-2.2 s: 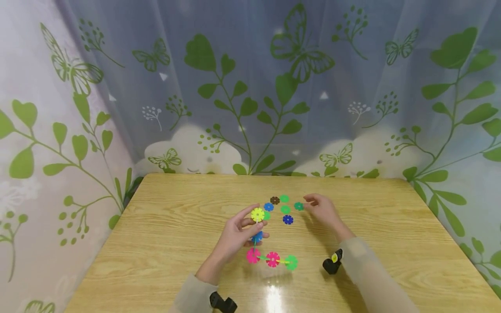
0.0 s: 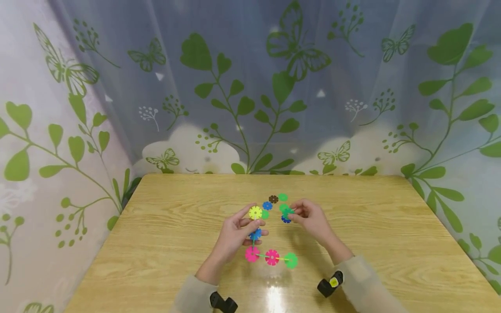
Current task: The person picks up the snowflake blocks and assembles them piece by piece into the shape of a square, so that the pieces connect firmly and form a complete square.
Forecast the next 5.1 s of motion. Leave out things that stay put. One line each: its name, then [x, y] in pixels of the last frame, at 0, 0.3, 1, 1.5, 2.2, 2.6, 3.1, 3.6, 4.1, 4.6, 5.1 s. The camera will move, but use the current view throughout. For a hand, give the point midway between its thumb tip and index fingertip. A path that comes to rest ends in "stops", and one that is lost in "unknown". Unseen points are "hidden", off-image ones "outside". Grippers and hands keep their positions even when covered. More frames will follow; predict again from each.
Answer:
dark green snowflake block: [287, 212] [284, 213] [271, 209] [268, 210] [266, 214] [267, 213] [265, 212] [262, 212] stops
right hand: [288, 210] [285, 210] [272, 208] [269, 210] [268, 213] [267, 211] [272, 208] [281, 208] [289, 208] [293, 206] [285, 214]

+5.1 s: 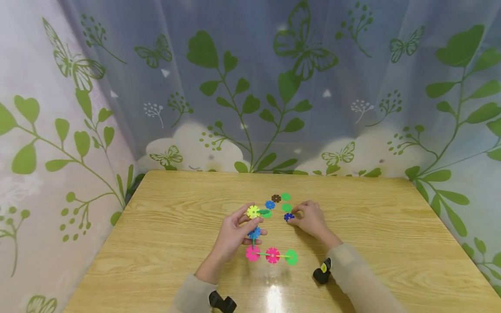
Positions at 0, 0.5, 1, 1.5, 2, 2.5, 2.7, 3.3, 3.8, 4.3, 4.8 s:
multicolored snowflake block assembly: [254, 233] [254, 234] [256, 233] [255, 231] [256, 230] [258, 231] [259, 230] [258, 232] [262, 235] [267, 244] [267, 247]
dark green snowflake block: [263, 212] [263, 212] [265, 212] [263, 210] [264, 209] [265, 209] [265, 210] [265, 210] [266, 215] [263, 223] [262, 225]
dark blue snowflake block: [289, 217] [290, 217] [291, 210] [290, 204] [283, 204] [276, 208] [275, 208] [274, 208] [274, 210] [270, 217] [269, 219]
left hand: [256, 207] [255, 207] [257, 206] [256, 204] [256, 203] [258, 204] [257, 205] [259, 205] [260, 212] [267, 215] [266, 217]
right hand: [288, 214] [289, 212] [292, 208] [290, 202] [284, 201] [278, 204] [276, 205] [276, 205] [275, 204] [271, 211] [270, 213]

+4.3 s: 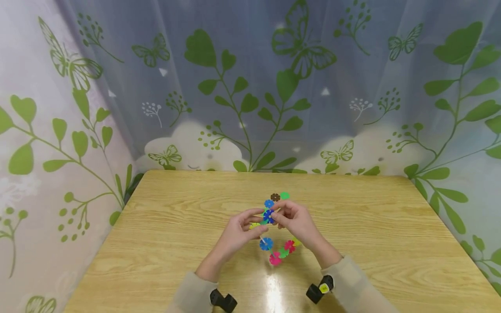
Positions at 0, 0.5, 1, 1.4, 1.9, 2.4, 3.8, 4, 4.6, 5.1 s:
multicolored snowflake block assembly: [266, 243] [266, 246] [261, 246] [254, 239] [250, 240] stops
dark blue snowflake block: [268, 217] [268, 218] [263, 216] [258, 210] stops
light green snowflake block: [284, 207] [284, 207] [284, 207] [284, 207] [284, 207] [285, 207] [284, 210] [282, 210] [277, 206] [270, 210]
left hand: [266, 214] [265, 216] [260, 213] [254, 208] stops
right hand: [270, 210] [269, 212] [276, 207] [281, 208] [287, 206] [285, 202] [285, 206] [284, 205] [280, 204] [273, 206]

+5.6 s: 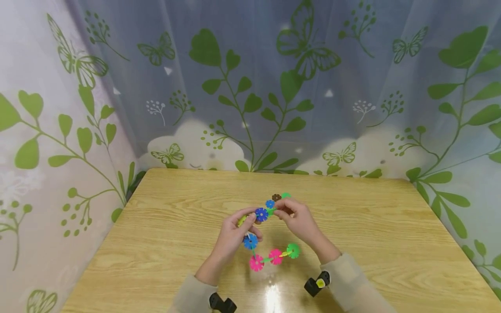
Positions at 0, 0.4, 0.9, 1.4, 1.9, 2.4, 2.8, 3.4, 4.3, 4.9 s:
multicolored snowflake block assembly: [250, 242] [251, 244] [256, 245] [255, 252] [252, 253] [249, 253] [245, 253] [244, 250] stops
dark blue snowflake block: [261, 215] [262, 217] [265, 217] [263, 224] [258, 222] [254, 222] stops
light green snowflake block: [271, 211] [268, 211] [272, 211] [269, 217] [266, 217] [263, 216] [260, 215] [259, 212] stops
left hand: [257, 209] [259, 211] [261, 212] [263, 212] [267, 216] [261, 214] [257, 212] [254, 210] stops
right hand: [272, 208] [271, 211] [274, 208] [272, 214] [269, 214] [275, 207] [279, 204] [287, 196] [284, 193] [288, 197]

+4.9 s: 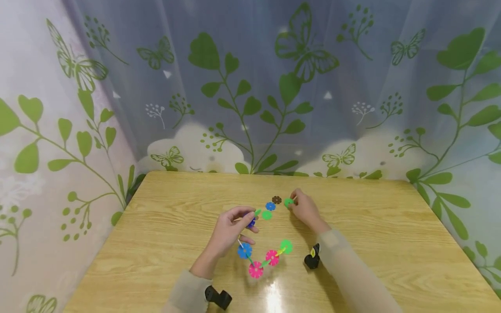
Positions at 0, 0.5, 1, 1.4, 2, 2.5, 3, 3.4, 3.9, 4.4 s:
multicolored snowflake block assembly: [245, 250] [246, 251] [247, 251] [247, 251] [247, 252] [247, 254] [249, 251] [254, 252] [259, 256] [255, 256]
light green snowflake block: [288, 203] [283, 204] [276, 204] [271, 205] [266, 211] [264, 211] [265, 209] [265, 212] [263, 214] [256, 209]
right hand: [288, 199] [283, 199] [278, 199] [273, 200] [267, 207] [265, 205] [268, 203] [266, 205] [265, 208] [277, 199]

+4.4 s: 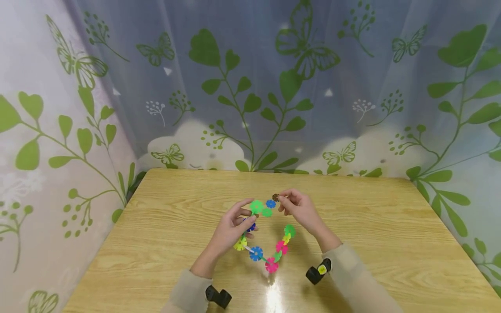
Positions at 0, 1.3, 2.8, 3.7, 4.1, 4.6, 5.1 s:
brown snowflake block: [276, 197] [277, 197] [273, 203] [264, 206] stops
right hand: [278, 196] [275, 194] [277, 203] [267, 207] stops

